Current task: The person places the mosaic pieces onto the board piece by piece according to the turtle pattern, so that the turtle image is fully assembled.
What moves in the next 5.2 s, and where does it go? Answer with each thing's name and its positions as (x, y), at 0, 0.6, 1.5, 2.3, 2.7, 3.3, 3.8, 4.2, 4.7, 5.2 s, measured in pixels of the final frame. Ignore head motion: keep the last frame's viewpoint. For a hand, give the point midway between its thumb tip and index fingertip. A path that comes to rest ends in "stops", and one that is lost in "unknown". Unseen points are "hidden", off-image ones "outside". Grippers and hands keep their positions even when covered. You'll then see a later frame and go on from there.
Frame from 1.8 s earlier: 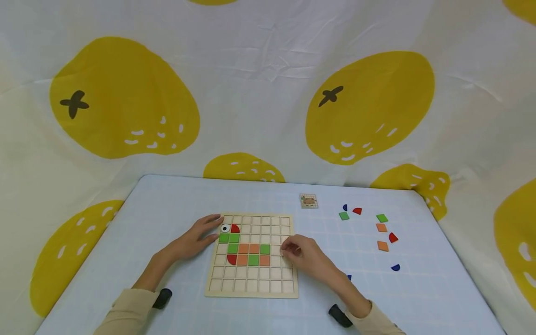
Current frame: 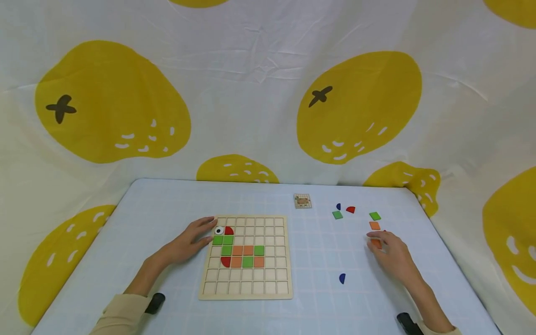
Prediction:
orange square tile: (376, 244) (376, 244) (356, 240) (326, 236) (308, 235) (280, 243) (269, 250) stops
right hand: (369, 243) (372, 248) (354, 239) (325, 236) (306, 238) (279, 245) (269, 251) (269, 251) (282, 243) (298, 234)

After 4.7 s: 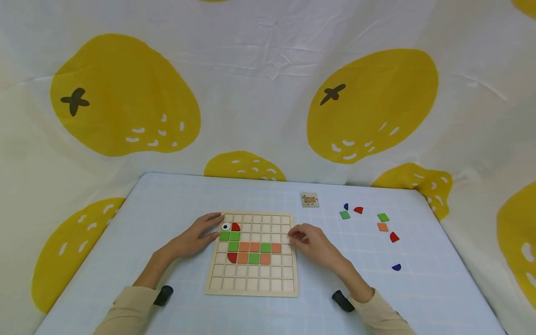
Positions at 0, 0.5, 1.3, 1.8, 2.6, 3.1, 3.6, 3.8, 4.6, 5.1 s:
teal-green square tile: (345, 215) (345, 215) (345, 214) (345, 214) (345, 217) (337, 225) (319, 232) (312, 235) (286, 250) (277, 257)
right hand: (289, 242) (305, 233) (333, 220) (341, 215) (343, 219) (338, 224) (320, 232) (313, 236) (287, 252) (278, 259)

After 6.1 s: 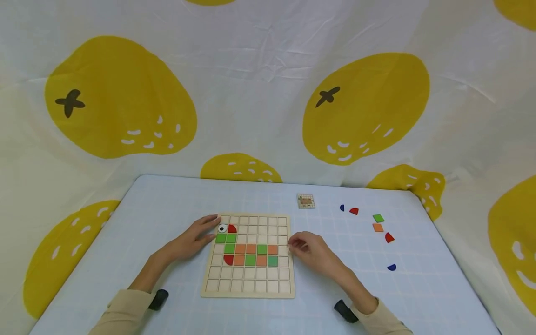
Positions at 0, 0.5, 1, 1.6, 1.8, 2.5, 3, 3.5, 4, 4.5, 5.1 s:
light green square tile: (379, 219) (379, 219) (379, 219) (379, 219) (379, 218) (378, 218) (379, 218) (378, 217) (371, 218) (359, 218) (342, 219)
right hand: (288, 250) (307, 241) (327, 232) (351, 221) (357, 219) (372, 216) (379, 218) (378, 219) (372, 217) (362, 219) (345, 220)

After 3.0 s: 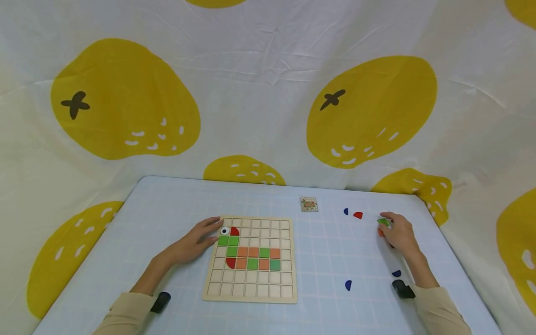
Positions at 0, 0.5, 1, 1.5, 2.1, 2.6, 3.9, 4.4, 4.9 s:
light green square tile: (384, 222) (383, 222) (375, 222) (364, 223) (346, 223) (329, 223) (271, 231) (260, 236) (255, 242)
right hand: (383, 222) (383, 223) (377, 221) (366, 223) (348, 225) (331, 224) (272, 232) (260, 237) (256, 241)

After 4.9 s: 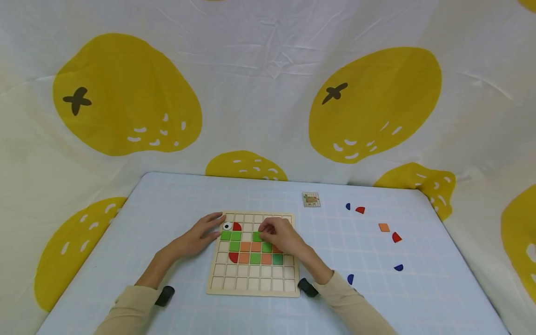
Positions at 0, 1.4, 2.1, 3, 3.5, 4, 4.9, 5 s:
orange square tile: (384, 227) (384, 227) (384, 227) (384, 227) (385, 227) (383, 225) (362, 220) (357, 220)
right hand: (258, 236) (288, 230) (327, 221) (371, 217) (382, 228) (382, 228) (362, 220) (358, 220)

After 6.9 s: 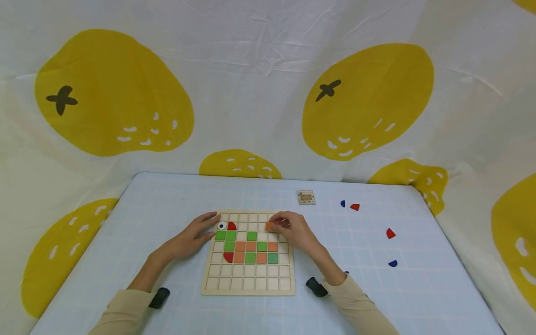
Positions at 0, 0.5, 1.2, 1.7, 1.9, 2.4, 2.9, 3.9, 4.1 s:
orange square tile: (271, 227) (262, 234) stops
right hand: (269, 227) (262, 234) (262, 236) (279, 228) (289, 224) (312, 219) (334, 213) (357, 209) (357, 211)

